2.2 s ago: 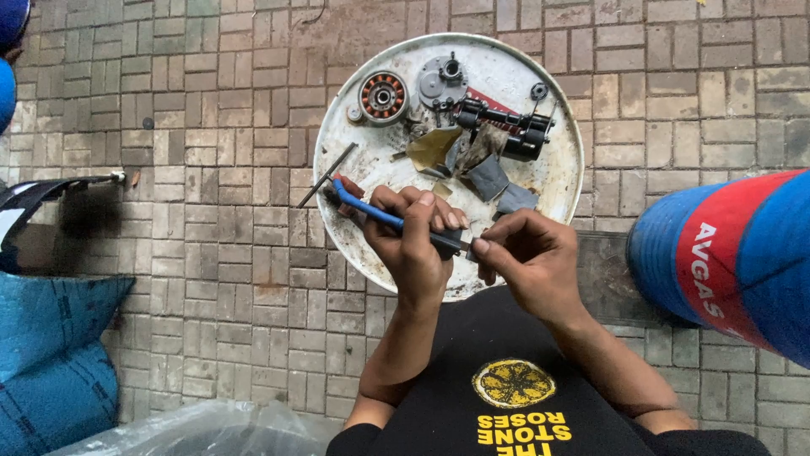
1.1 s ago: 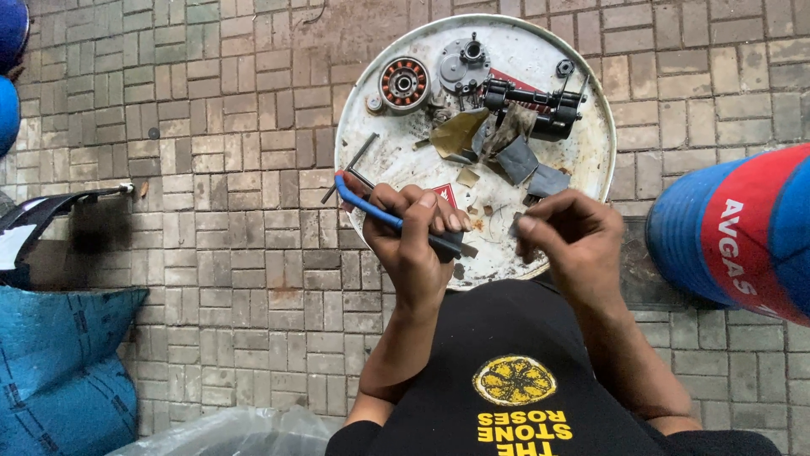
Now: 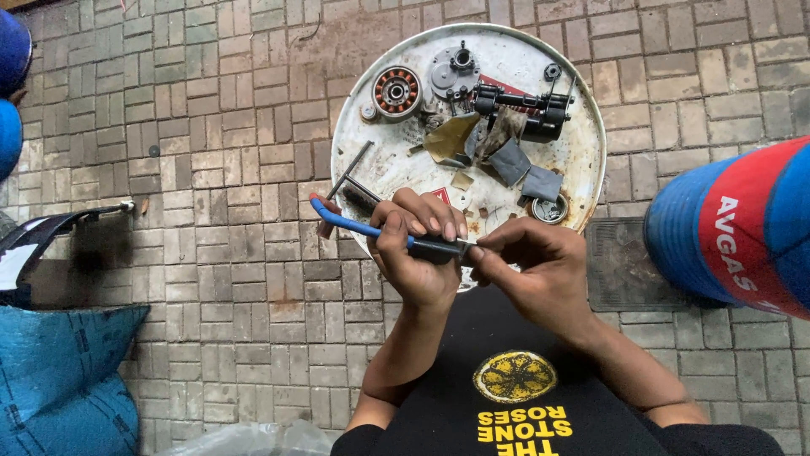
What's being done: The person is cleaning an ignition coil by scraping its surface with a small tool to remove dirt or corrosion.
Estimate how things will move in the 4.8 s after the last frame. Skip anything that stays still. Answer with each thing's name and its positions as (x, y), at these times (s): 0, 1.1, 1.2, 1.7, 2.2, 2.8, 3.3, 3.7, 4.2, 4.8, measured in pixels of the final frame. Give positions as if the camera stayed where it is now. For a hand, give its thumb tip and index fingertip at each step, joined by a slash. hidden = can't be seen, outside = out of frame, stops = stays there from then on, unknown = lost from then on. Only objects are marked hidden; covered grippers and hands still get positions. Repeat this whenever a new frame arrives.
small gray piece of sandpaper: (470, 255) hidden hidden (505, 203) (474, 261) (463, 254) (462, 256) (466, 243) (462, 252) (458, 251)
left hand: (390, 211)/(413, 234) (410, 215)/(426, 239) (410, 214)/(425, 238) (394, 218)/(414, 243) (388, 217)/(410, 242) (395, 214)/(415, 237) (393, 209)/(414, 234) (385, 206)/(408, 234) (390, 207)/(411, 235) (389, 200)/(411, 227)
right hand: (476, 251)/(479, 247) (465, 252)/(474, 255) (468, 244)/(477, 247) (516, 200)/(516, 189) (478, 267)/(480, 250) (469, 255)/(472, 255) (466, 257)/(466, 257) (476, 237)/(478, 235) (468, 248)/(474, 249) (456, 246)/(463, 245)

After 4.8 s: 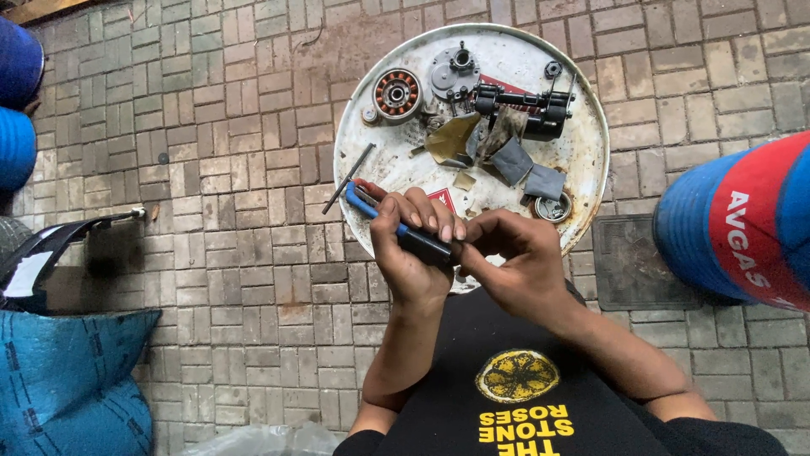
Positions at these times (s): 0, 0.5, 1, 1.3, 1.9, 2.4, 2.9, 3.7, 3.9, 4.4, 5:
small gray piece of sandpaper: (457, 251) (456, 230) (453, 250) (456, 259) (456, 259) (458, 252) (456, 258) (456, 258) (457, 254) (457, 254) (463, 248)
left hand: (386, 201)/(410, 228) (380, 203)/(401, 230) (374, 211)/(399, 234) (374, 210)/(399, 233) (383, 211)/(409, 234) (388, 210)/(412, 235) (384, 210)/(409, 235) (380, 211)/(406, 233) (383, 212)/(408, 234) (385, 209)/(411, 234) (391, 212)/(416, 239)
right hand: (455, 246)/(461, 244) (462, 226)/(466, 227) (459, 248)/(461, 246) (465, 262)/(464, 253) (456, 258)/(457, 262) (460, 249)/(468, 257) (464, 260)/(465, 264) (460, 266)/(466, 262) (462, 258)/(468, 259) (459, 254)/(467, 255) (465, 248)/(474, 248)

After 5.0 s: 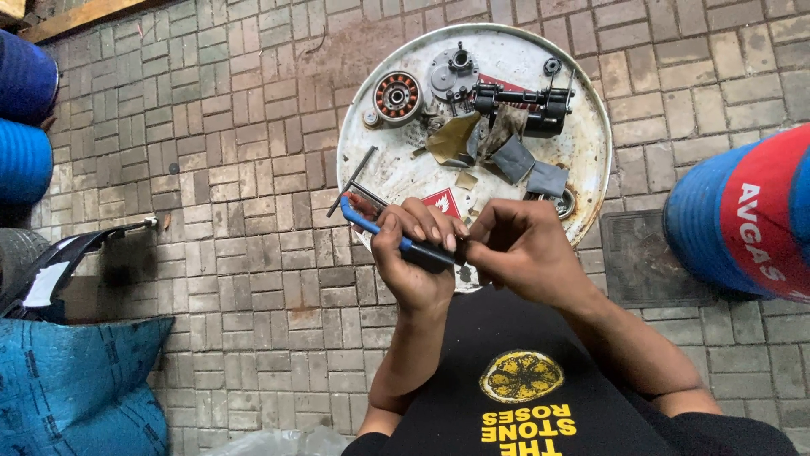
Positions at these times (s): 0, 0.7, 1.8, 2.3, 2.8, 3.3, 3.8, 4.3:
black ignition coil with blue lead and red cap: (428, 255) (416, 252) (413, 250) (414, 248) (408, 251) (410, 256) stops
small gray piece of sandpaper: (462, 248) (447, 258) (443, 259) (446, 248) (454, 232) (442, 259) (450, 256) (472, 242)
left hand: (390, 215)/(415, 241) (374, 217)/(399, 238) (367, 218)/(395, 237) (371, 215)/(398, 235) (362, 221)/(389, 240) (365, 223)/(393, 241) (369, 227)/(398, 246) (367, 224)/(399, 245)
right hand: (465, 248)/(473, 248) (446, 253)/(450, 257) (442, 251)/(449, 255) (445, 242)/(449, 248) (462, 224)/(464, 227) (440, 255)/(449, 258) (447, 251)/(451, 251) (470, 239)/(477, 236)

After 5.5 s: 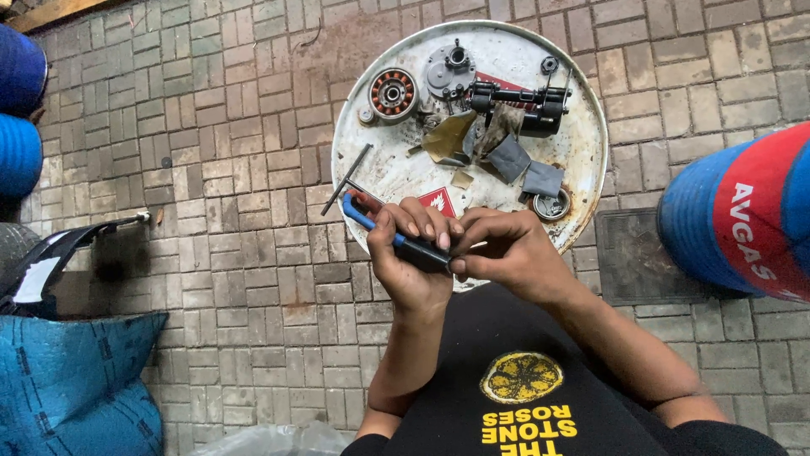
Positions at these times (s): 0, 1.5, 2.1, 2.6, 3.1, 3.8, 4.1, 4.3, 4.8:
black ignition coil with blue lead and red cap: (421, 253) (422, 253) (414, 246) (411, 244) (424, 255) (419, 232) (430, 213) (431, 207) (466, 196)
small gray piece of sandpaper: (453, 262) (452, 254) (454, 240) (466, 245) (460, 251) (450, 238) hidden hidden hidden
left hand: (382, 211)/(407, 236) (385, 216)/(408, 237) (376, 209)/(400, 231) (371, 210)/(397, 231) (379, 222)/(407, 240) (376, 197)/(403, 219) (394, 175)/(421, 193) (397, 174)/(419, 191) (426, 161)/(454, 178)
right hand: (458, 263)/(459, 257) (450, 250)/(451, 260) (464, 239)/(458, 246) (471, 255)/(470, 241) (464, 257)/(464, 249) (452, 236)/(456, 244) (452, 228)/(461, 229) (462, 213)/(467, 219) (490, 197)/(501, 207)

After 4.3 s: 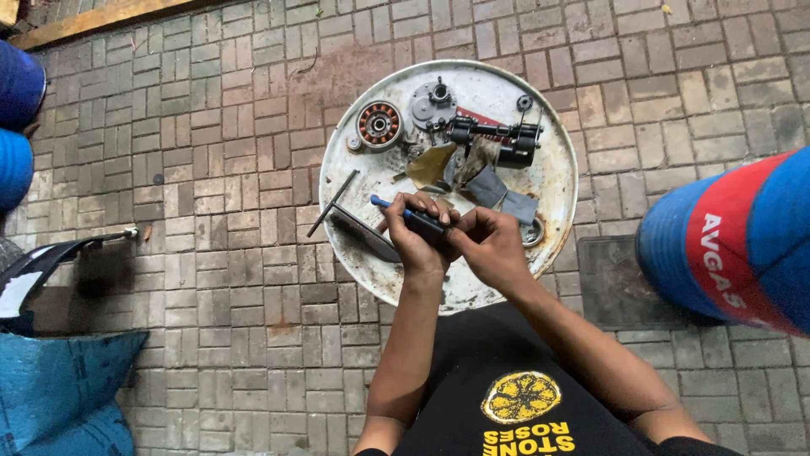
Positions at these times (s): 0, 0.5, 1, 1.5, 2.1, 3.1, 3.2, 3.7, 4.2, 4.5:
black ignition coil with blue lead and red cap: (425, 225) (457, 216) (473, 217) (479, 214) (469, 221) (459, 223) (463, 224) (462, 225) (466, 227) (477, 229)
left hand: (394, 194)/(414, 211) (421, 183)/(446, 200) (436, 183)/(463, 197) (440, 182)/(467, 198) (431, 190)/(456, 206) (420, 190)/(446, 203) (425, 190)/(451, 205) (419, 193)/(448, 207) (428, 197)/(455, 208) (440, 198)/(463, 211)
right hand: (453, 232)/(458, 238) (479, 218)/(488, 227) (504, 225)/(514, 227) (502, 221)/(511, 228) (491, 229)/(499, 233) (490, 230)/(496, 236) (489, 226)/(495, 230) (498, 227)/(500, 233) (503, 236)/(501, 229) (506, 236)/(508, 229)

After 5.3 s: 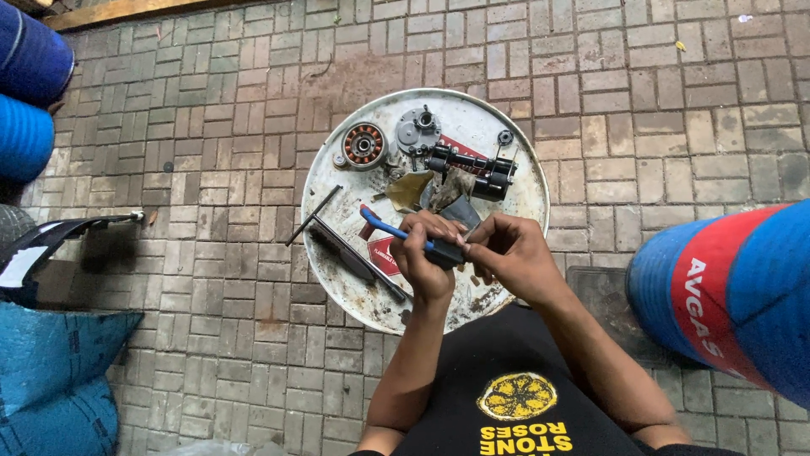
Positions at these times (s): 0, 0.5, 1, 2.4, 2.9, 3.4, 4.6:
black ignition coil with blue lead and red cap: (443, 252) (427, 251) (437, 245) (423, 259) (416, 260) (416, 259) (426, 261)
small gray piece of sandpaper: (467, 241) (463, 262) (458, 253) (460, 261) (466, 255) (453, 265) (456, 266)
left hand: (415, 222)/(433, 238) (398, 221)/(421, 235) (404, 222)/(431, 230) (382, 231)/(409, 241) (375, 231)/(403, 240) (374, 233)/(400, 242) (383, 231)/(412, 241)
right hand: (469, 250)/(471, 245) (474, 264)/(474, 255) (457, 252)/(458, 251) (467, 258)/(467, 256) (469, 255)/(468, 249) (458, 273)/(458, 267) (463, 270)/(463, 268)

